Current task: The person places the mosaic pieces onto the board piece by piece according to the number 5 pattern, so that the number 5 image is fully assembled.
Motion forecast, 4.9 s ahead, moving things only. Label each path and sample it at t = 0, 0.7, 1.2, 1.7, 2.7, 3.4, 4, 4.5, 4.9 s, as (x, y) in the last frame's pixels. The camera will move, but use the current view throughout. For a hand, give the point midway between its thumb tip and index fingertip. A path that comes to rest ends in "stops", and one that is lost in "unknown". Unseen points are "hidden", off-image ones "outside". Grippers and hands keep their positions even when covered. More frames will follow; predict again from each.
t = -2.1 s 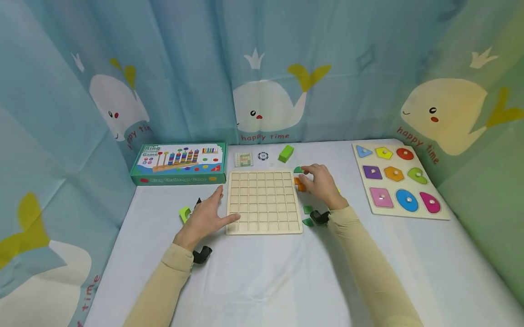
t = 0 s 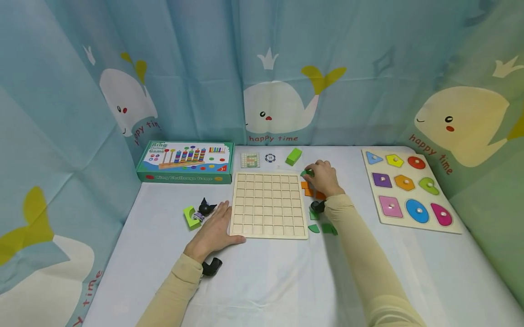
green quarter-circle tile: (304, 173) (300, 168) (285, 169) (277, 173) (263, 181) (260, 184) stops
right hand: (316, 173) (312, 169) (298, 170) (288, 174) (274, 182) (270, 184) (271, 181) (305, 171) (320, 171)

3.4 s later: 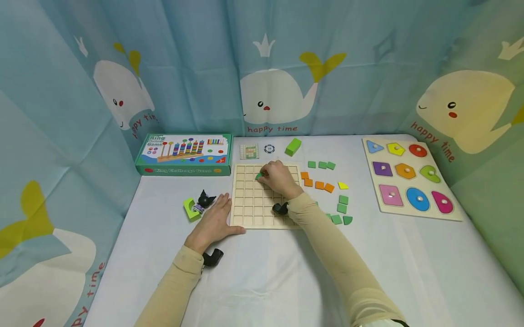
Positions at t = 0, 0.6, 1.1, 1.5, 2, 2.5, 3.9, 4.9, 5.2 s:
green square tile: (312, 164) (312, 164) (312, 164) (312, 164) (312, 164) (311, 165) (306, 162) (294, 164) (288, 167)
right hand: (269, 176) (271, 173) (305, 162) (319, 162) (324, 165) (323, 165) (318, 163) (305, 165) (300, 167)

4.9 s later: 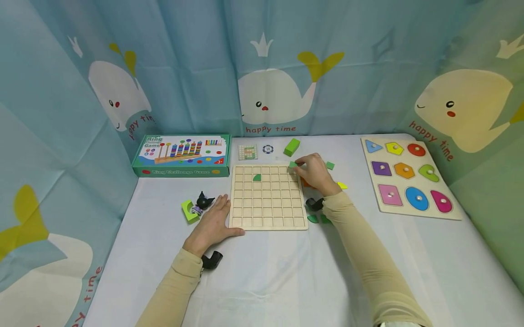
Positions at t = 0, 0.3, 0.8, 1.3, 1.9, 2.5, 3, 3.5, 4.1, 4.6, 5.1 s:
green square tile: (293, 164) (287, 167) (280, 170) (272, 174) (267, 177) stops
right hand: (304, 166) (299, 168) (292, 171) (283, 175) (278, 177) (277, 177) (276, 178) (281, 173) (305, 167) (321, 165) (331, 165)

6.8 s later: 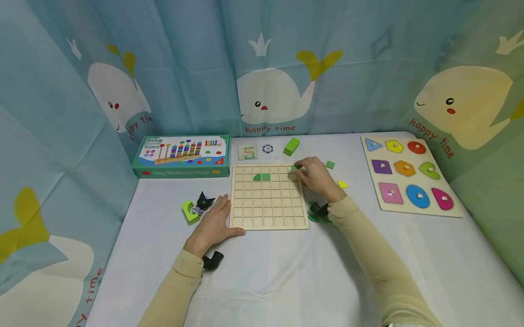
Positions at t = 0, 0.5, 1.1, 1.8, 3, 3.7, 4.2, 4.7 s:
green square tile: (295, 169) (280, 176) (275, 177) stops
right hand: (304, 169) (290, 177) (284, 177) (284, 177) (334, 162) (342, 165) (341, 166) (333, 162)

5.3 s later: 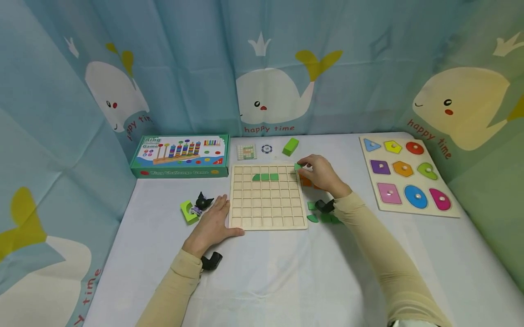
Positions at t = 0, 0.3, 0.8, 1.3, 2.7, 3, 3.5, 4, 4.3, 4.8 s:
green square tile: (297, 167) (288, 173) (283, 177) stops
orange square tile: (303, 175) (303, 175) (303, 175) (303, 175) (303, 175) (302, 174) (302, 173) (302, 172) (303, 170) (294, 166)
right hand: (307, 168) (298, 174) (293, 177) (292, 177) (315, 173) (312, 174) (311, 173) (312, 173) (313, 170) (302, 167)

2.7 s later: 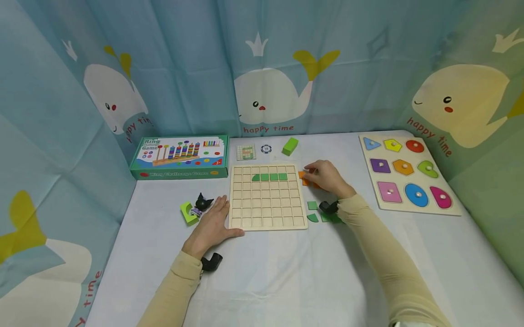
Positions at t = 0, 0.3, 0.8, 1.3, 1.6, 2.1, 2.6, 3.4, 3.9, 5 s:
orange square tile: (302, 174) (302, 174) (302, 173) (302, 172) (302, 169) (293, 166) (281, 170) (264, 180) (260, 182) (256, 185)
right hand: (314, 172) (312, 173) (311, 173) (311, 172) (312, 170) (302, 167) (289, 172) (272, 181) (268, 184) (265, 185)

